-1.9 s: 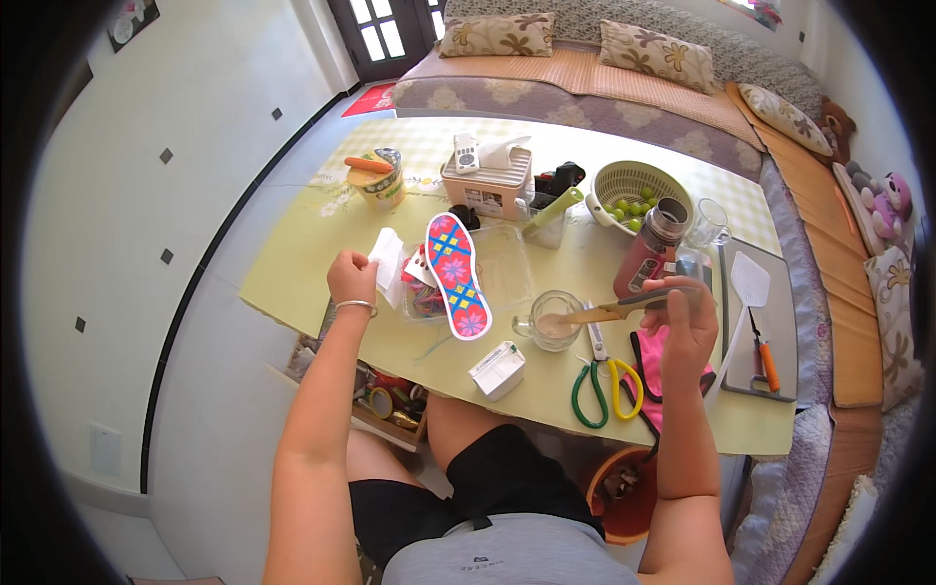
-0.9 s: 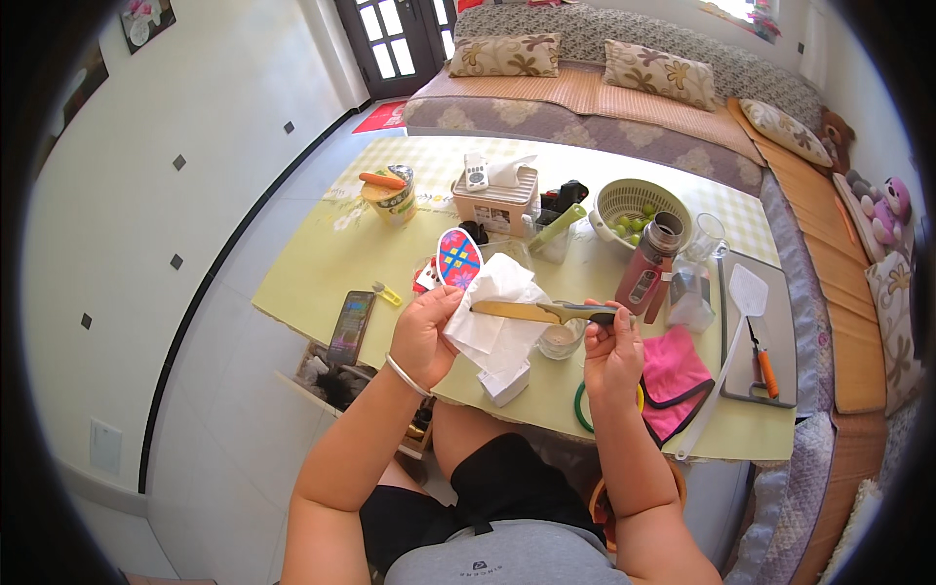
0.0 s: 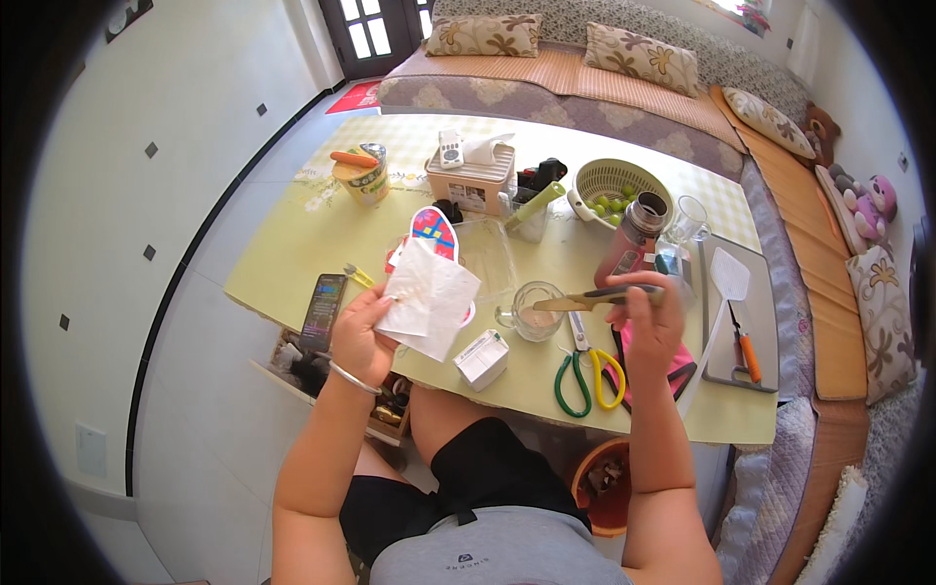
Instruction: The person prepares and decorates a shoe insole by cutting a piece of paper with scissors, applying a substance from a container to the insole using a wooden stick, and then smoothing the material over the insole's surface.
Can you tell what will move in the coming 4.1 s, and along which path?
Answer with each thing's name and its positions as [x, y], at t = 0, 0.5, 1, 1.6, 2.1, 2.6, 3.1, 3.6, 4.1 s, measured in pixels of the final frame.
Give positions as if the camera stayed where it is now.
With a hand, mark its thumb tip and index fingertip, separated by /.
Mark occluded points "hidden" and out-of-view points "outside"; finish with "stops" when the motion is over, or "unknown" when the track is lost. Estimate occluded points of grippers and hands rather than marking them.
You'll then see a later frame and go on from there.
knife with tan blade and grey handle: [592, 298] [549, 299] [543, 298] [551, 294] [592, 295] [588, 304] [585, 305] [578, 292] [582, 295]
white paper tissue: [429, 300] [397, 328] [405, 337] [412, 338] [382, 319] [385, 327] [399, 330] stops
left hand: [385, 299]/[400, 280] [364, 332]/[377, 316] [371, 339]/[384, 325] [382, 340]/[394, 327] [351, 321]/[355, 310] [365, 338]/[365, 324] [388, 342]/[387, 319] [470, 387]/[452, 346] [486, 371]/[465, 339]
right hand: [629, 289]/[626, 281] [549, 301]/[552, 292] [544, 295]/[549, 285] [565, 283]/[568, 275] [653, 275]/[644, 267] [642, 288]/[635, 279] [640, 290]/[632, 281] [628, 270]/[623, 262] [630, 278]/[626, 272]

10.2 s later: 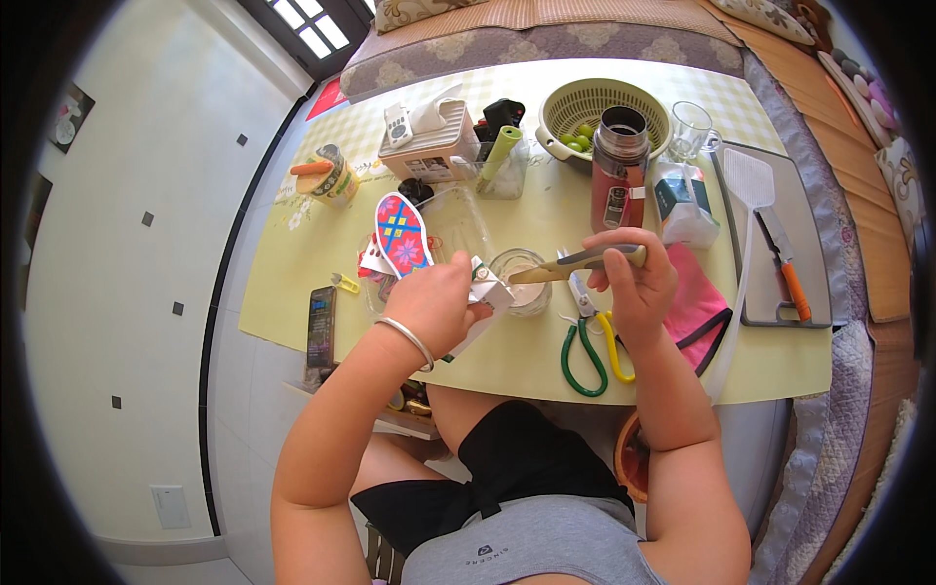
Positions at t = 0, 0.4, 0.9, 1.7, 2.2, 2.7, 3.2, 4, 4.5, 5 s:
left hand: [484, 312]/[455, 284] [484, 310]/[455, 284] [485, 312]/[456, 284] [490, 315]/[463, 284] [487, 320]/[466, 283] [483, 314]/[464, 281] [484, 313]/[465, 279] [468, 307]/[459, 268] [474, 301]/[479, 245] [483, 297]/[503, 231]

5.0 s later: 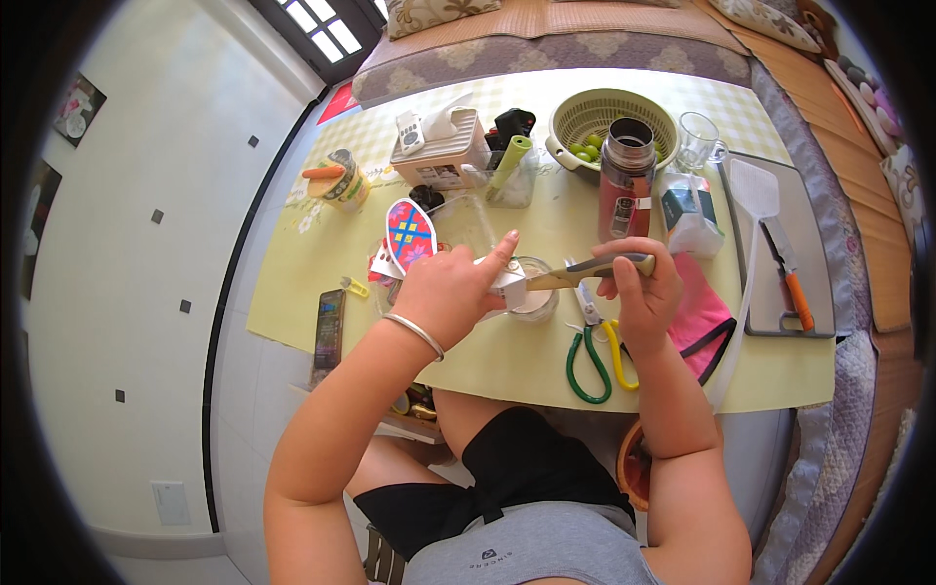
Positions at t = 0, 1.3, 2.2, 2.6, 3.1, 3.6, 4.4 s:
knife with tan blade and grey handle: hidden [577, 273] [583, 270] [590, 269] [595, 270] [599, 269] [581, 276]
left hand: [490, 303]/[511, 238] [508, 297]/[512, 243] [503, 299]/[511, 244] [496, 303]/[506, 243] [493, 302]/[473, 272] [495, 302]/[478, 269] [501, 301]/[479, 272]

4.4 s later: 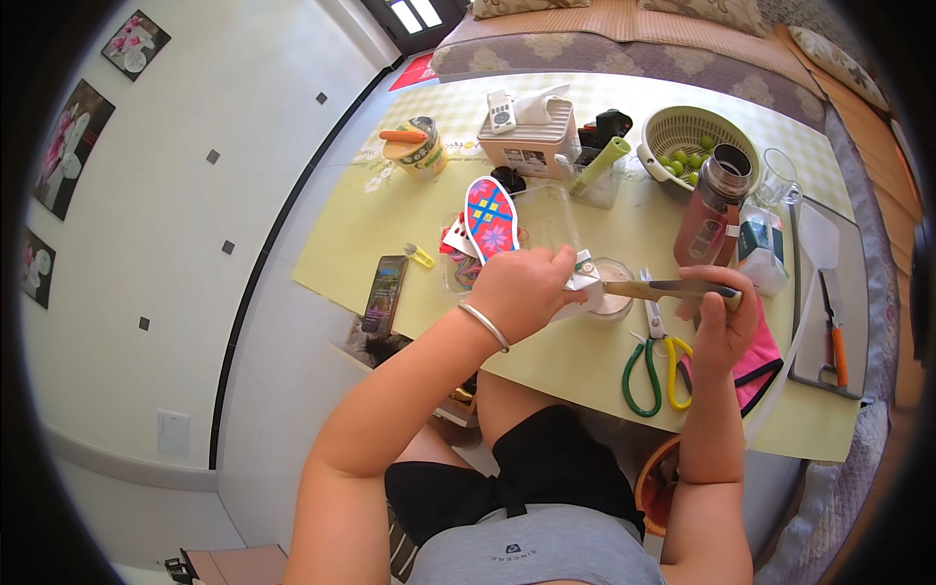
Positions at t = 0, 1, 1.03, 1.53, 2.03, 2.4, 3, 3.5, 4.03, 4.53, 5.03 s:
knife with tan blade and grey handle: [665, 290] [676, 283] [676, 283] [684, 282] [682, 281] [688, 282] [691, 283] [689, 284] [688, 282] [689, 283] hidden
left hand: [578, 298]/[563, 265] [581, 298]/[566, 264] [581, 298]/[565, 264] [575, 299]/[562, 258] [576, 295]/[567, 251] [570, 293]/[567, 247] [573, 295]/[576, 247] [584, 296]/[575, 256] [586, 296]/[572, 256] [583, 294]/[570, 253] [575, 292]/[570, 240]
right hand: [711, 293]/[709, 272] [748, 279]/[738, 261] [747, 279]/[738, 261] [744, 276]/[737, 264] [740, 279]/[736, 263] [745, 279]/[741, 265] [749, 281]/[745, 268] stops

